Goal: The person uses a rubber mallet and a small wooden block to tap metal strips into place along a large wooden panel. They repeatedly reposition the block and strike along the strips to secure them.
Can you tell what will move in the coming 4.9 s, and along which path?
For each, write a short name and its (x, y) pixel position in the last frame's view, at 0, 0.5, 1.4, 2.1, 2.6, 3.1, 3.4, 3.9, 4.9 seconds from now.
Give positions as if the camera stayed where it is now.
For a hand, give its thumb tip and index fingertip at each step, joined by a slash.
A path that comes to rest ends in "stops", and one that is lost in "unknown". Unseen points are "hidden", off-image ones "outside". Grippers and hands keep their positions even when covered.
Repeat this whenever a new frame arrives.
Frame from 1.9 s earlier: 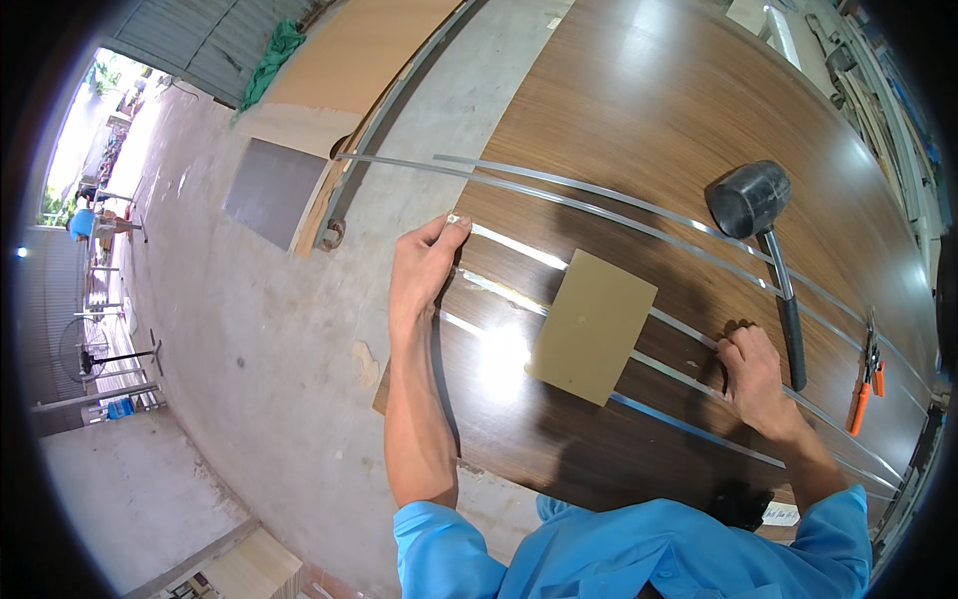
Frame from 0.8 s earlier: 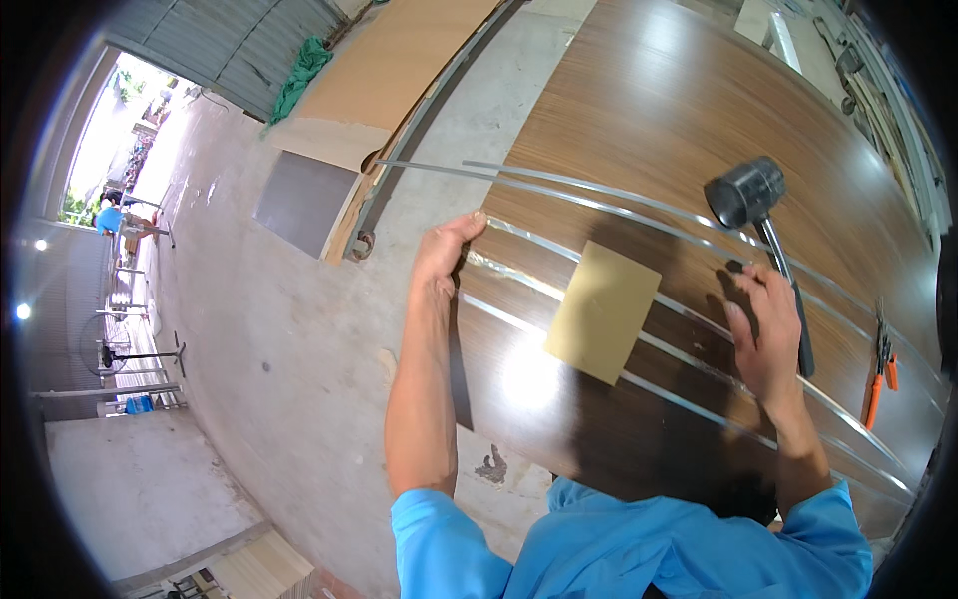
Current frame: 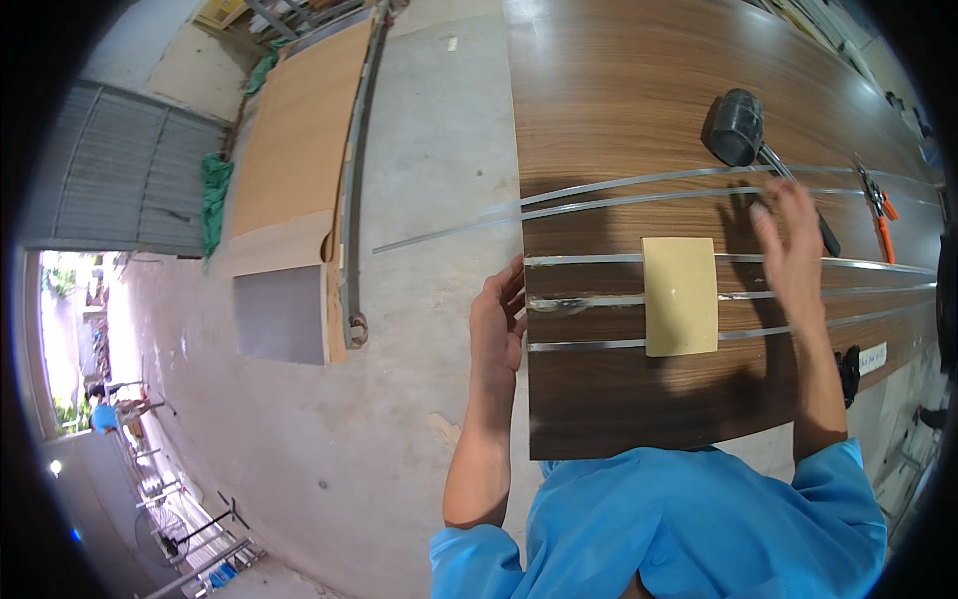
black rubber mallet: (756, 148) (763, 153) (616, 258) (631, 195) (587, 254) (685, 180) (689, 190) (570, 250) (786, 258)
long thin metal strip: (748, 259) (756, 253) (805, 258) stops
left hand: (507, 268)/(522, 257) (527, 268)/(526, 258) (516, 273)/(543, 262) (510, 270)/(541, 258) (510, 267)/(535, 257) (534, 255)/(549, 253) (527, 265)/(546, 261) (518, 274)/(536, 265) (553, 303)/(536, 291)
right hand: (751, 215)/(765, 187) (768, 186)/(781, 160) (640, 275)/(627, 256) (644, 254)/(617, 214) (608, 264)/(596, 231) (686, 200)/(685, 204) (692, 215)/(688, 213) (602, 261)/(583, 224) (793, 259)/(788, 273)

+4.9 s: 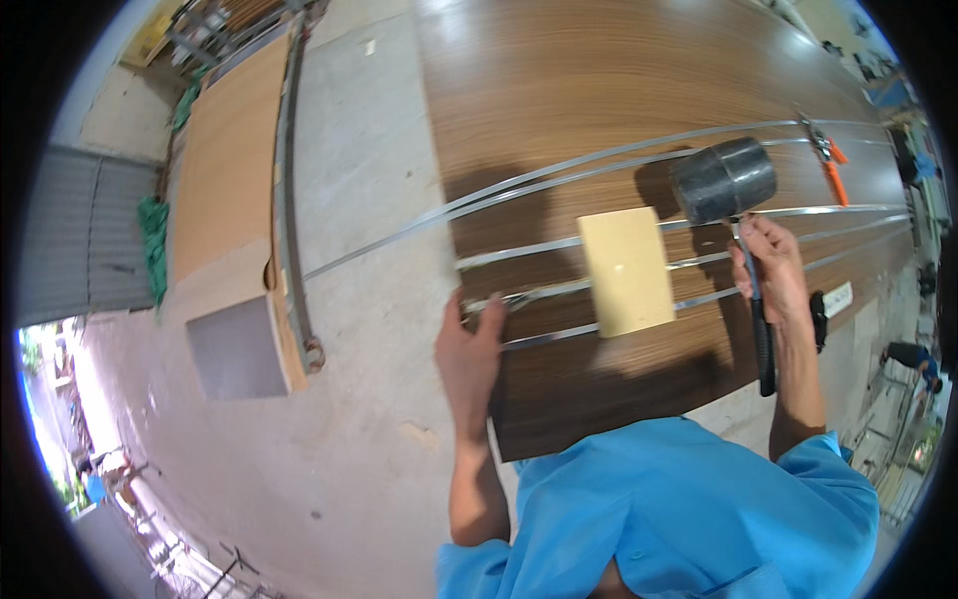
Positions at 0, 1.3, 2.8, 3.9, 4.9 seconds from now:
black rubber mallet: (733, 219) (756, 142) stops
long thin metal strip: (718, 256) (761, 252) (741, 252) stops
long thin metal strip: (718, 295) (718, 295) (718, 295) (744, 288) (739, 285)
left hand: (494, 301)/(476, 291) (431, 310)/(440, 296) (472, 300)/(458, 293) (482, 350)/(470, 332) (489, 340)/(480, 335)
right hand: (741, 218)/(737, 233) (790, 243)/(801, 236) (796, 245)/(804, 238) (765, 285)/(765, 271) (803, 275)/(796, 261)

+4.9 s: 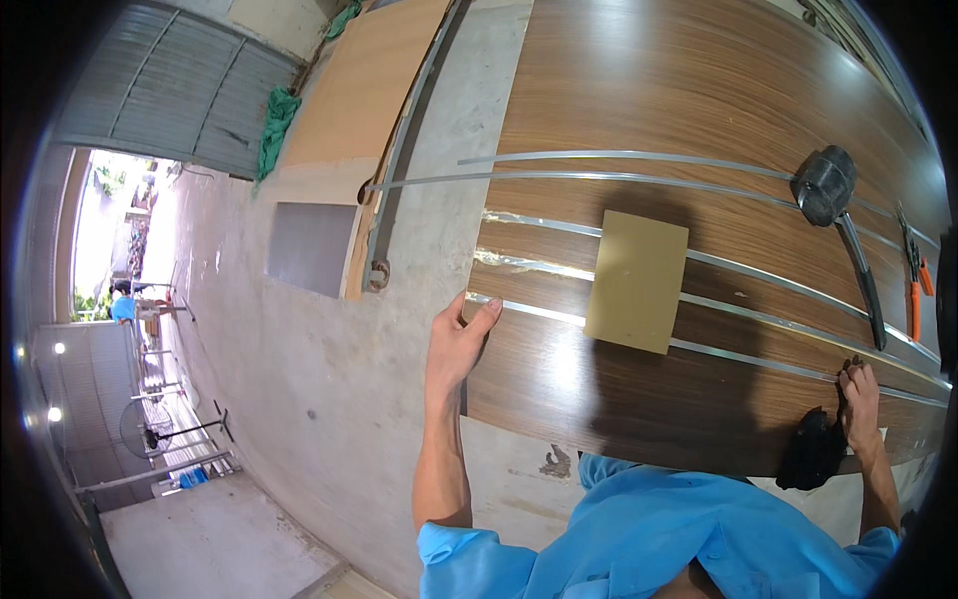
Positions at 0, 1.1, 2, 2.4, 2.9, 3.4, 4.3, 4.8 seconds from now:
black rubber mallet: (838, 214) (838, 214) (857, 194) (848, 239) (846, 290) (843, 303) (836, 264) (787, 276)
small tan wooden block: (636, 282) (636, 282) (609, 270) (636, 315) (604, 297) (604, 297) (604, 297) (611, 290)
long thin metal strip: (768, 364) (757, 361) (803, 371) stops
left hand: (495, 298)/(495, 294) (480, 299)/(490, 293) (627, 343)/(607, 286) (656, 368)/(624, 327) (685, 311)/(690, 276) (694, 306)/(694, 265) (697, 300)/(696, 260) (650, 322)/(606, 279)
right hand: (845, 395)/(844, 376) (781, 369)/(784, 355) (852, 207)/(844, 225) (854, 259)/(837, 270) (838, 305)/(859, 312) (838, 312)/(857, 308) (842, 291)/(836, 302) (799, 302)/(788, 268)

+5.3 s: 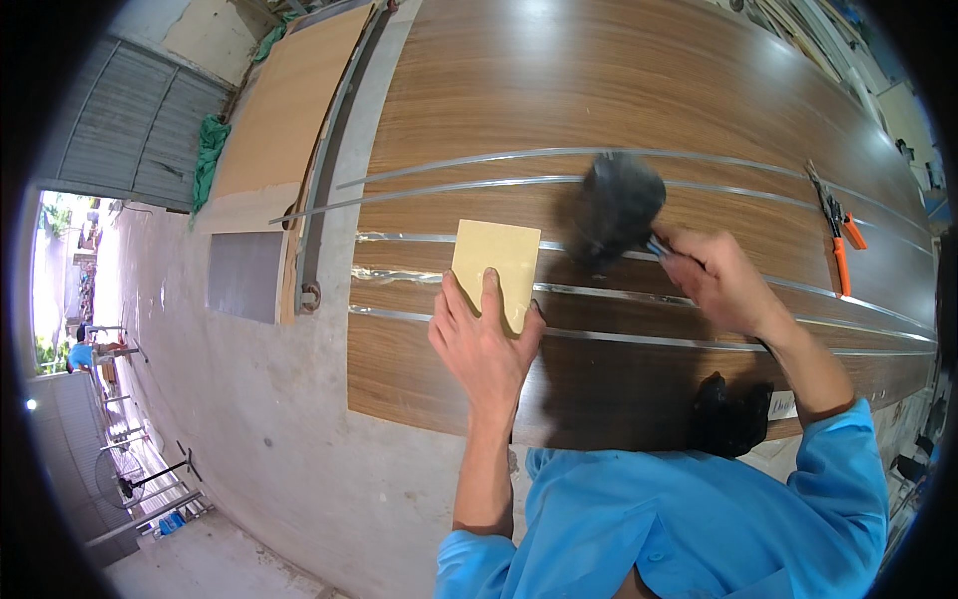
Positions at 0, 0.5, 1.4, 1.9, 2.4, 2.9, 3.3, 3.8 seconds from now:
black rubber mallet: (647, 237) (551, 151) (638, 77) (608, 134) (662, 151) (669, 194) (700, 131) (690, 230)
small tan wooden block: (494, 274) (496, 274) (533, 270) (517, 271) (620, 280) (508, 304) (527, 304) (619, 334)
left hand: (527, 311)/(487, 273) (526, 310)/(489, 270) (564, 308)/(530, 274) (550, 308)/(517, 280) (643, 328)/(621, 289) (536, 349)/(507, 313) (554, 348)/(526, 310) (587, 350)/(563, 303)
right hand: (661, 261)/(640, 224) (584, 183)/(558, 128) (673, 158)/(638, 130) (650, 216)/(626, 149) (687, 205)/(672, 162) (666, 285)/(646, 223) (712, 250)/(694, 203) (702, 270)/(691, 239)

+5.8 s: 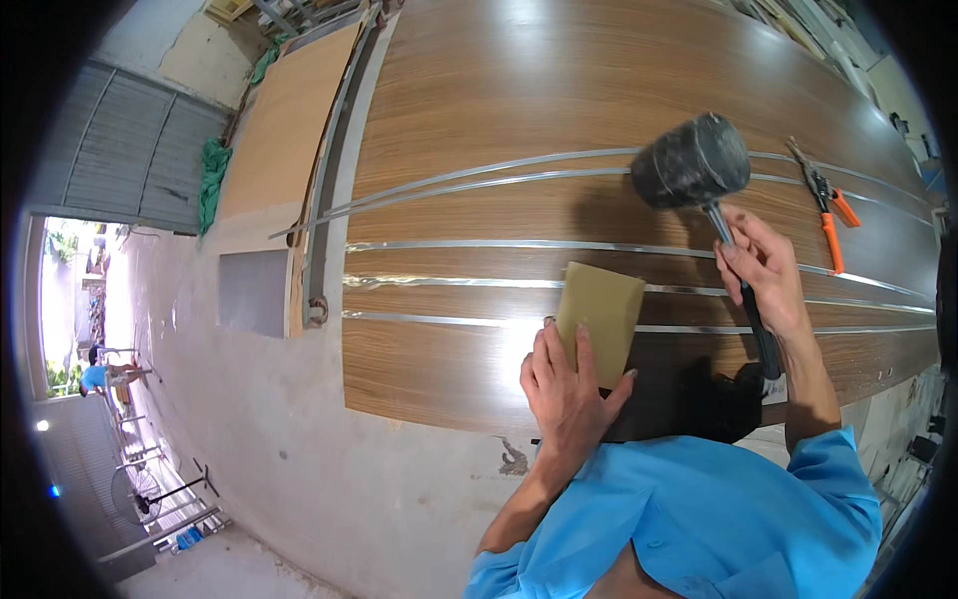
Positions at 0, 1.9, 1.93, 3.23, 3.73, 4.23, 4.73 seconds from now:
black rubber mallet: (708, 199) (687, 246) (688, 234) (642, 280) (712, 220) (759, 260) (901, 213)
small tan wooden block: (597, 322) (645, 286) (646, 286) (591, 332) (627, 334) (666, 350) (669, 309)
left hand: (625, 374)/(583, 328) (670, 329)/(647, 295) (670, 327)/(648, 294) (623, 387)/(594, 356) (651, 390)/(625, 356) (682, 400)/(671, 368) (692, 358)/(672, 324)
right hand: (725, 242)/(711, 208) (724, 231)/(704, 182) (721, 236)/(700, 192) (673, 320)/(654, 287) (738, 289)/(721, 213) (784, 319)/(767, 278) (898, 280)/(884, 219)

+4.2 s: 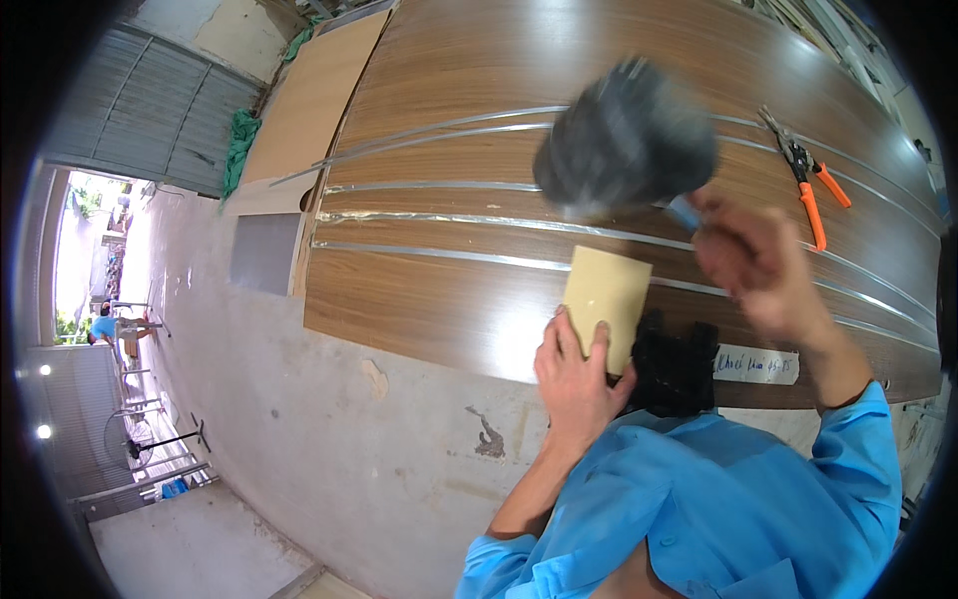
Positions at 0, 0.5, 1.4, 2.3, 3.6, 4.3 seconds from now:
black rubber mallet: (662, 180) (822, 92) (743, 155) (761, 251) (819, 232) (802, 120)
small tan wooden block: (603, 305) (601, 258) (651, 272) (710, 292) (612, 264) (667, 276)
left hand: (623, 366)/(604, 322) (632, 317)/(600, 271) (669, 326)/(629, 271) (725, 325)/(691, 285) (650, 294)/(610, 274) (690, 317)/(653, 286)
right hand: (701, 246)/(678, 202) (837, 173)/(808, 111) (764, 233)/(753, 191) (787, 256)/(778, 234) (828, 278)/(813, 251) (821, 219)/(809, 165)

